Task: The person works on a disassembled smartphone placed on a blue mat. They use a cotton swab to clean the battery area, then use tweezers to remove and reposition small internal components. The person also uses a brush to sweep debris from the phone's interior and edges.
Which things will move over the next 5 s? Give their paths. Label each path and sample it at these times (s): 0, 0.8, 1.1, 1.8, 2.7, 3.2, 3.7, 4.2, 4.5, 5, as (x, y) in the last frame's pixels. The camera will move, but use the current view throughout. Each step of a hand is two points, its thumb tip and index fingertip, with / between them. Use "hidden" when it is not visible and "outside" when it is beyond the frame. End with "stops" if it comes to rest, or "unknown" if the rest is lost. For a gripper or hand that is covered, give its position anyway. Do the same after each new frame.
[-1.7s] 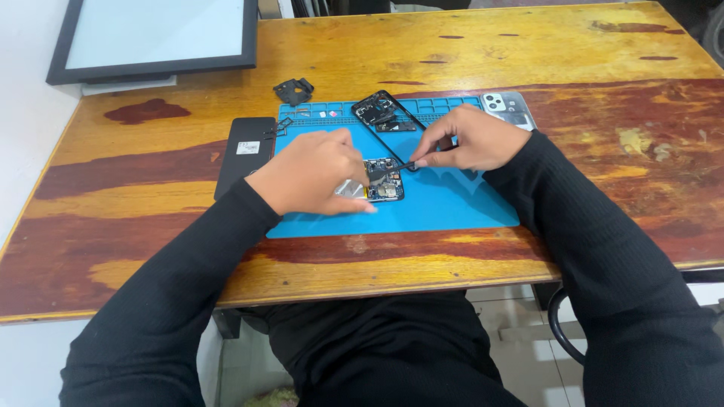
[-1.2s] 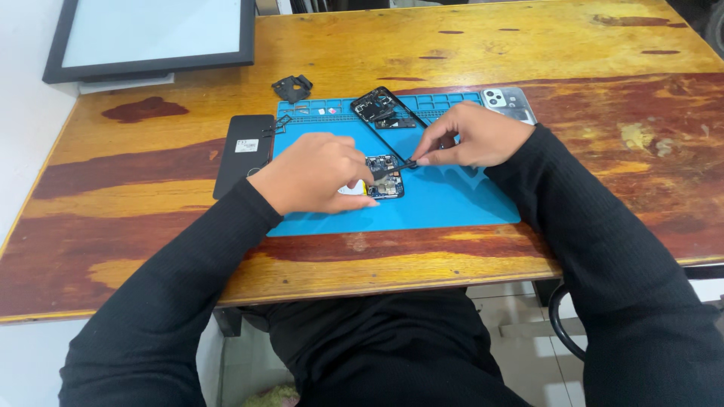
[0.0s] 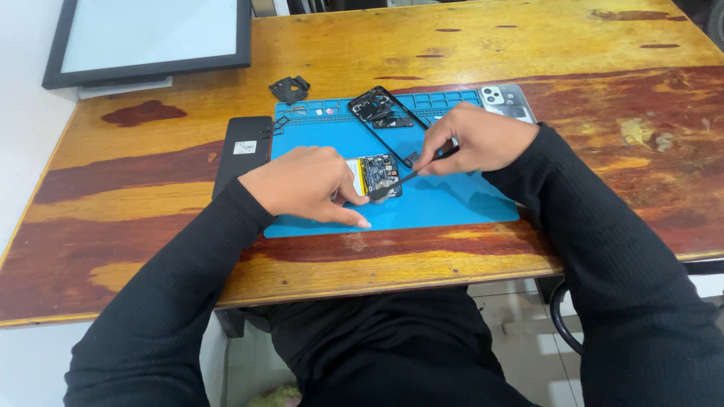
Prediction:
black cleaning brush: (416, 173) (417, 168) (416, 165) (416, 154) (417, 163) (430, 158) (436, 149) (427, 172) (430, 136) (431, 141)
left hand: (361, 229)/(357, 202) (363, 230)/(356, 205) (364, 229)/(353, 206) (362, 227)/(359, 204) (365, 226)/(354, 206) (368, 227)/(358, 205) (371, 226)/(378, 192) (369, 220)/(375, 189) (379, 222)/(373, 191) (381, 222)/(376, 188)
right hand: (426, 175)/(417, 172) (430, 170)/(419, 166) (420, 170)/(439, 166) (422, 140)/(447, 140) (416, 147)/(445, 144) (421, 143)/(455, 145) (424, 131)/(473, 133) (430, 182)/(444, 174) (440, 143)/(456, 141) (441, 136)/(453, 142)

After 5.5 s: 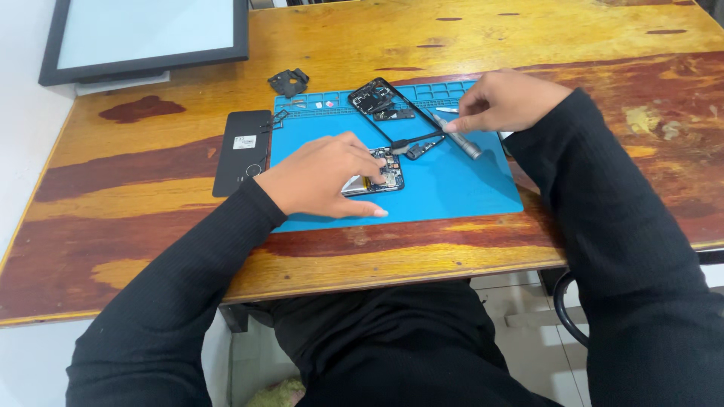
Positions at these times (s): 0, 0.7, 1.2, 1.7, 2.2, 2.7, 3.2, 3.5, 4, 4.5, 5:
black cleaning brush: (439, 132) (423, 132) (438, 135) (427, 154) (430, 151) (427, 151) (428, 154) (436, 147) (432, 144) (424, 148) (418, 148)
right hand: (449, 130)/(473, 133) (428, 136)/(457, 131) (446, 139)/(476, 136) (431, 155)/(463, 158) (439, 153)/(469, 152) (436, 157)/(466, 150) (436, 159)/(467, 155) (444, 152)/(476, 145) (440, 151)/(466, 146) (431, 152)/(456, 152) (426, 154)/(447, 148)

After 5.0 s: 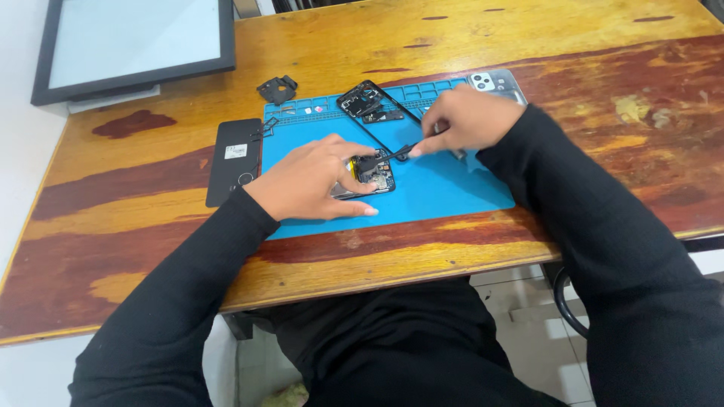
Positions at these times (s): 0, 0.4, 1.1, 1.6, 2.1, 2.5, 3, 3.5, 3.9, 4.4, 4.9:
black cleaning brush: (408, 150) (412, 140) (416, 150) (410, 141) (413, 137) (400, 149) (395, 148) (389, 156) (403, 148) (404, 151) (419, 149)
right hand: (417, 156)/(437, 149) (418, 144)/(441, 146) (423, 157)/(440, 154) (416, 147)/(439, 147) (412, 135)/(444, 129) (400, 150)/(435, 141) (390, 149)/(423, 145) (385, 158)/(423, 154) (405, 146)/(443, 142) (405, 148)/(447, 145) (417, 147)/(457, 149)

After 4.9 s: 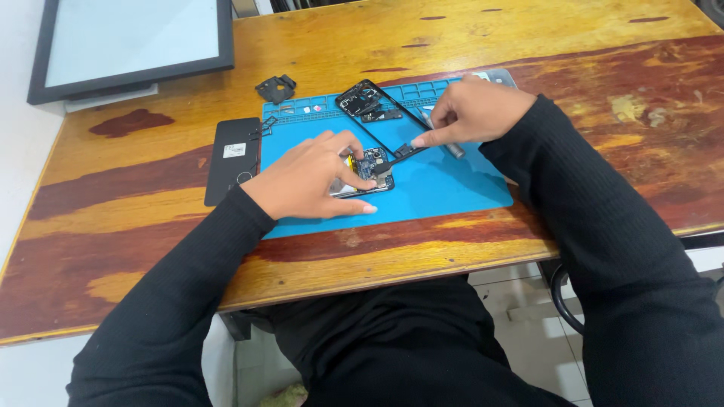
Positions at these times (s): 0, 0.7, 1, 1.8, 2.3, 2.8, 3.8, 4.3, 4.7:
black cleaning brush: (420, 148) (415, 153) (399, 166) (423, 161) (413, 165) (426, 161) (420, 157) (413, 153) (405, 159)
left hand: (368, 216)/(370, 192) (368, 220)/(364, 184) (365, 219)/(370, 180) (368, 215)/(370, 172) (365, 203)/(367, 153) (367, 205)/(367, 151) (367, 213)/(360, 187) (371, 212)/(357, 193) (371, 213)/(356, 196)
right hand: (418, 146)/(457, 149) (421, 149)/(453, 148) (399, 165)/(442, 156) (431, 160)/(451, 155) (421, 167)/(444, 164) (432, 162)/(456, 160) (425, 157)/(455, 158) (421, 155)/(445, 155) (412, 163)/(432, 159)

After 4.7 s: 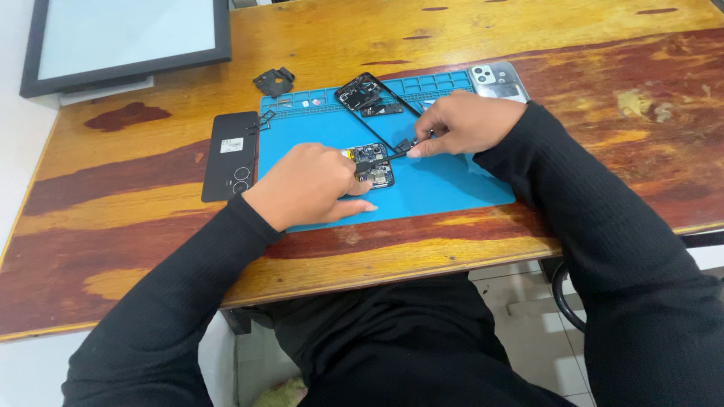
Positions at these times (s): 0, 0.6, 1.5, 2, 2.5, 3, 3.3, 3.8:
black cleaning brush: (405, 154) (404, 150) (420, 137) (423, 132) (417, 133) (409, 132) (406, 141) (411, 141)
right hand: (412, 158)/(433, 153) (412, 153)/(428, 146) (429, 140)/(447, 129) (431, 133)/(450, 124) (423, 134)/(447, 145) (416, 129)/(444, 138) (416, 142)/(438, 143) (421, 142)/(448, 148)

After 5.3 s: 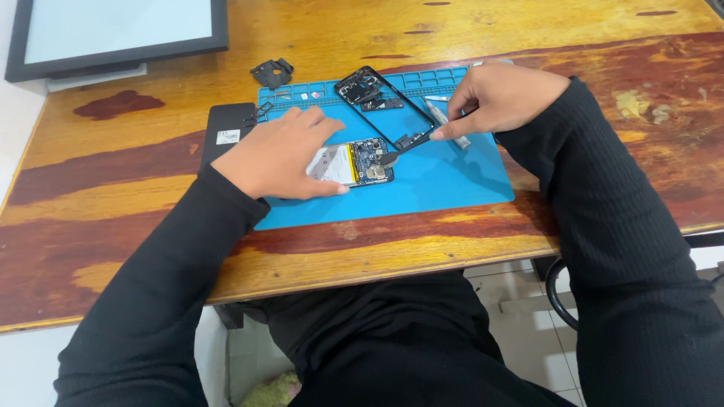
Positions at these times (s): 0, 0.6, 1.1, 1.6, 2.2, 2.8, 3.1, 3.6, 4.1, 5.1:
black cleaning brush: (429, 137) (427, 138) (414, 168) (446, 64) (432, 71) (402, 82) (410, 82) (392, 89) (386, 87) (385, 82)
opened smartphone with exposed battery: (335, 165) (313, 172) (340, 165) (345, 169) (359, 169) (337, 174) (339, 170) (340, 168) stops
metal tweezers: (442, 98) (442, 98) (442, 98) (442, 98) (453, 99) (369, 127) (371, 119) (397, 114) (407, 117) (444, 121)
left hand: (340, 191)/(338, 127) (343, 171)/(288, 133) (346, 174)/(332, 122) (330, 222)/(373, 148) (383, 214)/(366, 144) (393, 186)/(372, 134) (394, 174)/(390, 167) (391, 173)/(380, 166) (403, 170)/(392, 162) (401, 169)/(391, 160)
right hand: (439, 142)/(466, 140) (436, 143)/(462, 144) (422, 169)/(438, 167) (454, 64)/(484, 73) (461, 109)/(464, 92) (403, 131)/(440, 121) (394, 139)/(441, 127) (398, 136)/(395, 128) (409, 133)/(433, 124) (416, 137)/(436, 123)

